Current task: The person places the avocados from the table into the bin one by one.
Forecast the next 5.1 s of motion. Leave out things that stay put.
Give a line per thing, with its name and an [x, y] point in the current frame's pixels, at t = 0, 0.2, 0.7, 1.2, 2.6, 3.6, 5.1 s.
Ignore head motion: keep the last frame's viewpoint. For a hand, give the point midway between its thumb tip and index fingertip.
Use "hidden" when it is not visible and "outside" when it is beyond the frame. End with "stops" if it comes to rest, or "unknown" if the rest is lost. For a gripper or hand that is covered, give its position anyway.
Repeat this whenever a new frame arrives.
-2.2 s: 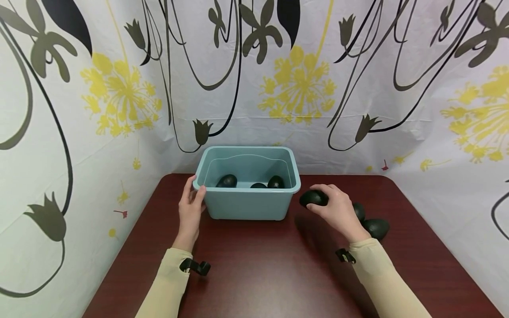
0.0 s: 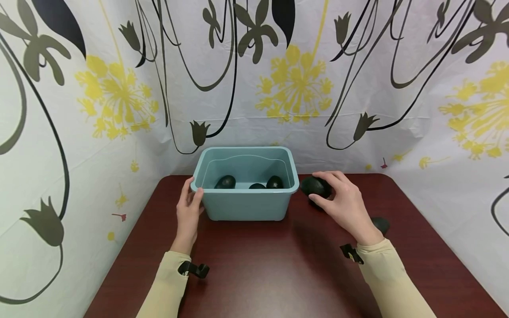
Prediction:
dark green avocado: [316, 188] [315, 187] [313, 186] [311, 181] [291, 170] [276, 167] [267, 178]
right hand: [317, 186] [316, 186] [315, 184] [312, 180] [290, 170] [274, 167] [265, 178]

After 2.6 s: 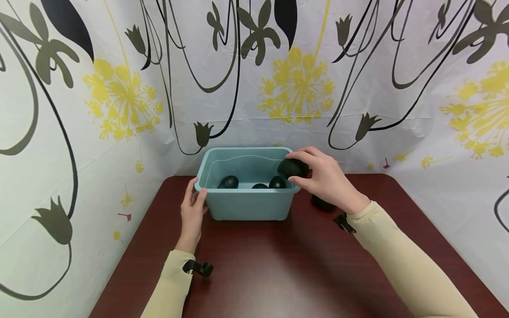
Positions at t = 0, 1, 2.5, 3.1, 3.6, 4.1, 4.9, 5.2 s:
dark green avocado: [293, 170] [279, 167] [269, 178] hidden hidden hidden hidden hidden
right hand: [293, 170] [277, 167] [268, 178] [270, 175] [279, 171] [293, 172] [314, 175] [318, 179]

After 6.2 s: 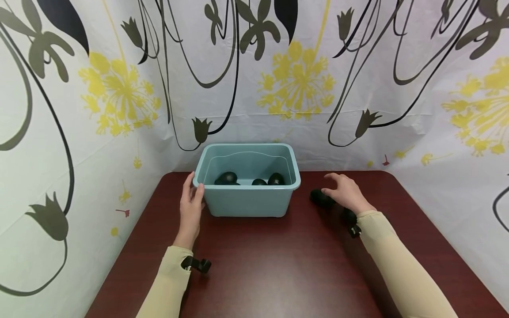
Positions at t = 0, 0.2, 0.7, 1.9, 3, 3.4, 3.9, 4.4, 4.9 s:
dark green avocado: [322, 198] [322, 198] [322, 197] [320, 197] [320, 197] [323, 192] [324, 187] [325, 183] [327, 179]
right hand: [328, 184] [327, 186] [327, 192] [323, 195] [321, 195] [324, 190] [326, 185] [327, 181] [328, 179]

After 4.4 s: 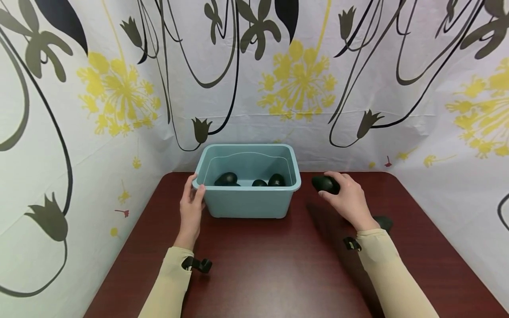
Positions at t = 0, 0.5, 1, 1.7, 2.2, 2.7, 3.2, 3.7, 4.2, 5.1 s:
dark green avocado: [326, 185] [327, 182] [329, 179] [329, 177] [323, 175] [318, 171] [312, 166] [305, 161] [297, 158] [284, 158]
right hand: [327, 183] [328, 180] [332, 178] [331, 176] [325, 174] [319, 171] [313, 166] [307, 161] [298, 158] [284, 157]

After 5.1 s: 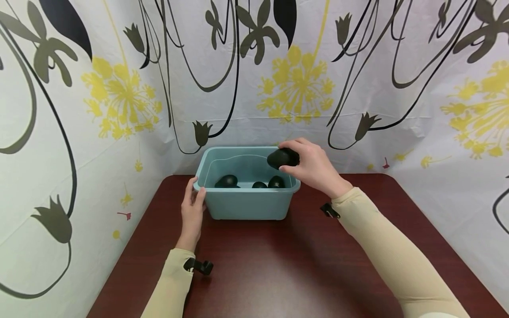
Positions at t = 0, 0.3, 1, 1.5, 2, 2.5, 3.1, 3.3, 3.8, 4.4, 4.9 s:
dark green avocado: [283, 160] [280, 163] [274, 167] [273, 168] [243, 184] stops
right hand: [284, 158] [280, 161] [274, 167] [273, 168] [274, 168] [279, 168] [296, 168] [301, 169] [316, 173] [330, 183] [340, 194]

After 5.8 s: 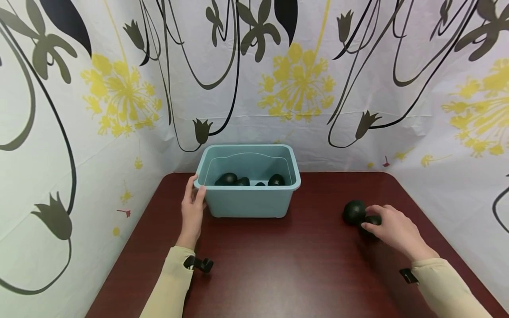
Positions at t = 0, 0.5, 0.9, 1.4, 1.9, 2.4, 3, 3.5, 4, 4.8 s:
dark green avocado: [374, 226] [375, 227] [379, 227] [382, 228] [385, 228] [384, 225] [382, 221] [379, 218] [373, 216] [363, 209]
right hand: [368, 220] [373, 224] [378, 226] [380, 227] [383, 227] [380, 224] [377, 219] [375, 216] [369, 213] [361, 204]

